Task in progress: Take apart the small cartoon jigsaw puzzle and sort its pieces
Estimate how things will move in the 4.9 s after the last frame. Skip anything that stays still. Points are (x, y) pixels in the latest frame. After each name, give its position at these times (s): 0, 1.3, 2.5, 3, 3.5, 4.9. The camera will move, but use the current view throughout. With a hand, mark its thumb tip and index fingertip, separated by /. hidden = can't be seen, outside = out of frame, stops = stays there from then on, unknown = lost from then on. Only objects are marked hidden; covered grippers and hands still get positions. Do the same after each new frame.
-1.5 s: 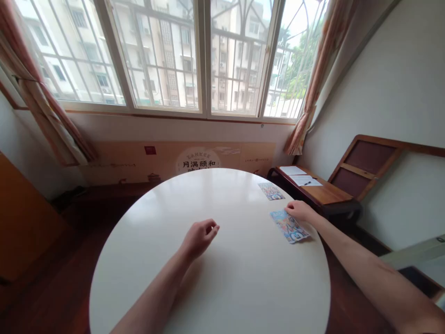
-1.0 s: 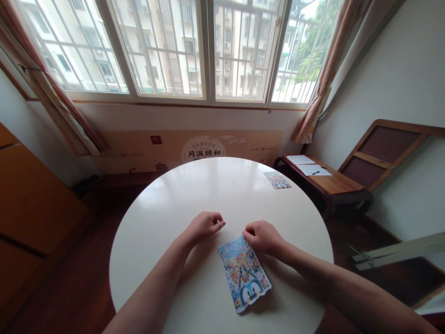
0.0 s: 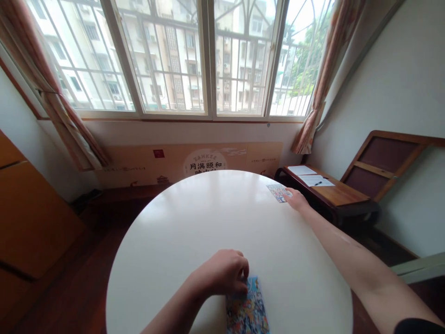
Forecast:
Bluey puzzle packet: (248, 314) (248, 329) stops
small cartoon jigsaw puzzle: (280, 193) (245, 217) (239, 238) stops
left hand: (243, 292)/(246, 285) (227, 238)/(228, 241) (217, 222)/(217, 224) (218, 223)/(219, 220) (218, 225)/(219, 221) (220, 226)/(220, 220)
right hand: (285, 194)/(286, 189) (244, 221)/(244, 215) (245, 222)/(241, 215) (244, 224)/(241, 215) (243, 227)/(240, 216) (242, 231)/(237, 226)

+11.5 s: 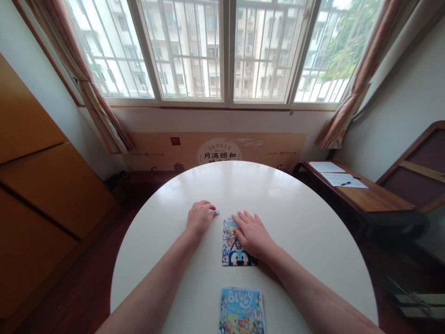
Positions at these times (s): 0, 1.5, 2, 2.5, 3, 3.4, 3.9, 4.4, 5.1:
small blue puzzle piece: hidden (230, 218) (227, 217) (214, 211) (217, 214) hidden hidden hidden hidden
left hand: (214, 212)/(216, 212) (228, 217)/(230, 216) (224, 214)/(226, 214) (210, 209)/(212, 208) (221, 213)/(223, 210) (230, 220)/(231, 216) (234, 230)/(233, 223) (234, 231)/(234, 223) (233, 231)/(241, 221)
right hand: (235, 230)/(232, 216) (236, 232)/(234, 217) (236, 233)/(235, 217) (236, 232)/(235, 218) (238, 230)/(237, 218) (242, 226)/(244, 214) (249, 225)/(248, 220) (251, 222)/(248, 219) (248, 220)/(245, 219)

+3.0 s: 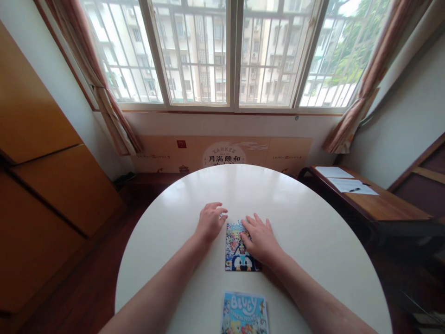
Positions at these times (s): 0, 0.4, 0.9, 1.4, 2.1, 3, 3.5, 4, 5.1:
small blue puzzle piece: hidden hidden hidden (251, 224) (248, 222) (248, 222) (248, 218) (242, 222) hidden
left hand: (225, 215)/(227, 212) (234, 223)/(235, 219) (238, 233)/(237, 226) (238, 234)/(237, 226) (237, 233)/(245, 224) (237, 233)/(245, 225) (237, 227)/(242, 219) (237, 222)/(238, 223) (233, 221)/(234, 217)
right hand: (242, 233)/(241, 221) (246, 229)/(248, 217) (253, 228)/(252, 224) (255, 225)/(252, 222) (252, 223)/(249, 222) (253, 222)/(249, 214) (252, 219)/(250, 211) (246, 224)/(243, 214) (248, 229)/(247, 220)

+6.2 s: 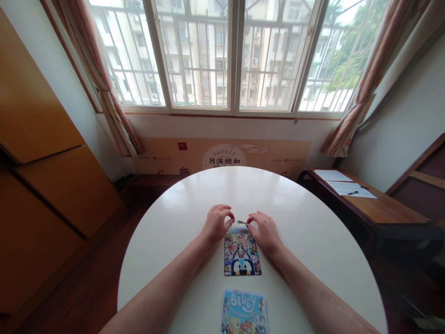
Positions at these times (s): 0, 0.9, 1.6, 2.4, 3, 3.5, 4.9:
small blue puzzle piece: (241, 222) (244, 220) (243, 222) (229, 214) (211, 215) (212, 215) hidden
small blue puzzle piece: (233, 220) (214, 211) (212, 216) hidden hidden hidden hidden
left hand: (233, 220)/(235, 221) (211, 210)/(210, 213) (209, 211)/(208, 214) (225, 213)/(225, 215) (208, 212)/(207, 219) (210, 215)/(209, 219) (226, 230)/(227, 231)
right hand: (249, 225)/(247, 225) (248, 223)/(247, 223) (248, 225)/(245, 224) (248, 223)/(245, 217) (250, 225)/(244, 224) (249, 228)/(242, 228) (242, 242)/(234, 241)

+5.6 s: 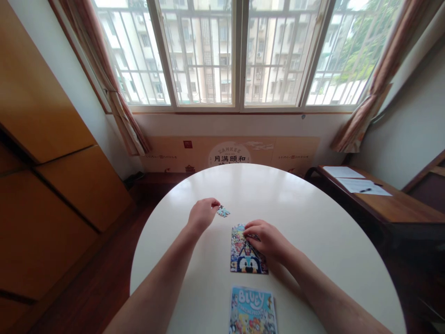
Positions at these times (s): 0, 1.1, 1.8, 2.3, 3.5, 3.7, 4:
small blue puzzle piece: hidden (237, 226) (239, 224) (226, 210) hidden hidden hidden
left hand: (217, 207)/(220, 206) (237, 226)/(239, 226) (237, 225)/(239, 224) (225, 209)/(226, 208) (241, 228)/(242, 222) (241, 230)/(242, 229) (241, 231)/(242, 229)
right hand: (248, 239)/(241, 239) (247, 239)/(239, 239) (246, 238)/(240, 240) (247, 239)/(241, 240) (252, 234)/(247, 230) stops

